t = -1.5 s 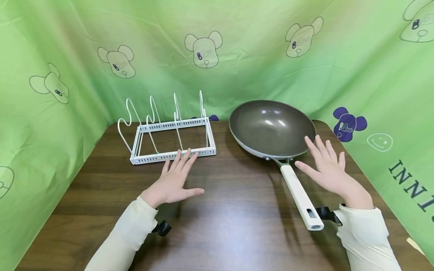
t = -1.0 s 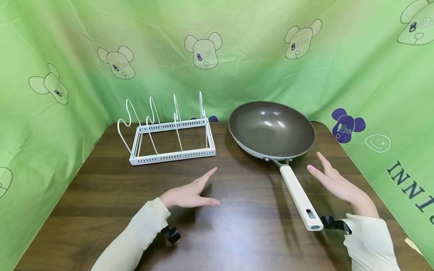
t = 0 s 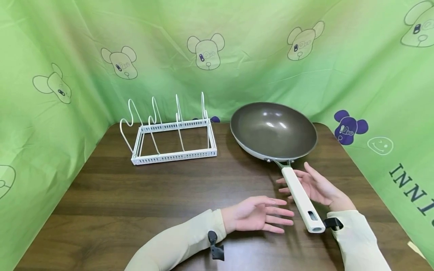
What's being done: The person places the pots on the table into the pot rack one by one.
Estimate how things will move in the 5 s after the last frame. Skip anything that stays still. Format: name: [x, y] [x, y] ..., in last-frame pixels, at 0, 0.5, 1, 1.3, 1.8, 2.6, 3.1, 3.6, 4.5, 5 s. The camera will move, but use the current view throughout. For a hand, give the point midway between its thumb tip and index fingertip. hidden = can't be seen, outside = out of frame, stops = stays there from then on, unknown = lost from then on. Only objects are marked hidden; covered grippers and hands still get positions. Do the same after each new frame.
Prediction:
white wok with dark interior: [274, 132] [274, 132] [274, 132] [273, 132] [274, 132] [278, 121] [273, 112] [275, 104] [283, 90] [281, 83]
left hand: [295, 203] [326, 207] [329, 202] [330, 203] [329, 203] [324, 207] [319, 207] [316, 209] [307, 204] [300, 205]
right hand: [306, 169] [296, 168] [293, 168] [294, 168] [296, 170] [295, 166] [290, 162] [289, 159] [294, 150] [290, 150]

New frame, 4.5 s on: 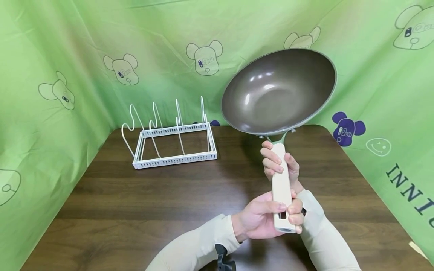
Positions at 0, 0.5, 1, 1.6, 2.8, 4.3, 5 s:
white wok with dark interior: [279, 93] [277, 87] [272, 86] [256, 85] [242, 72] [212, 74] [196, 83]
left hand: [303, 203] [296, 205] [278, 207] [264, 211] [241, 208] [218, 211] [210, 215]
right hand: [290, 151] [286, 152] [271, 159] [255, 164] [236, 163] [210, 169] [201, 175]

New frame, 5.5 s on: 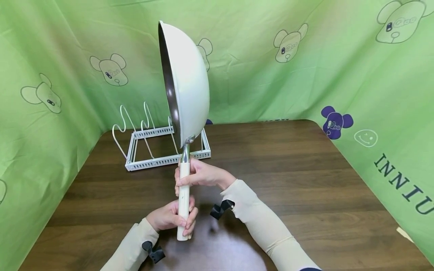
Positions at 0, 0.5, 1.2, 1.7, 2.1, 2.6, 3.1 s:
white wok with dark interior: [186, 85] [179, 95] [180, 105] [182, 109] [182, 109] [182, 109] hidden
left hand: [201, 218] [194, 220] [194, 216] [196, 212] [197, 209] [201, 210] unknown

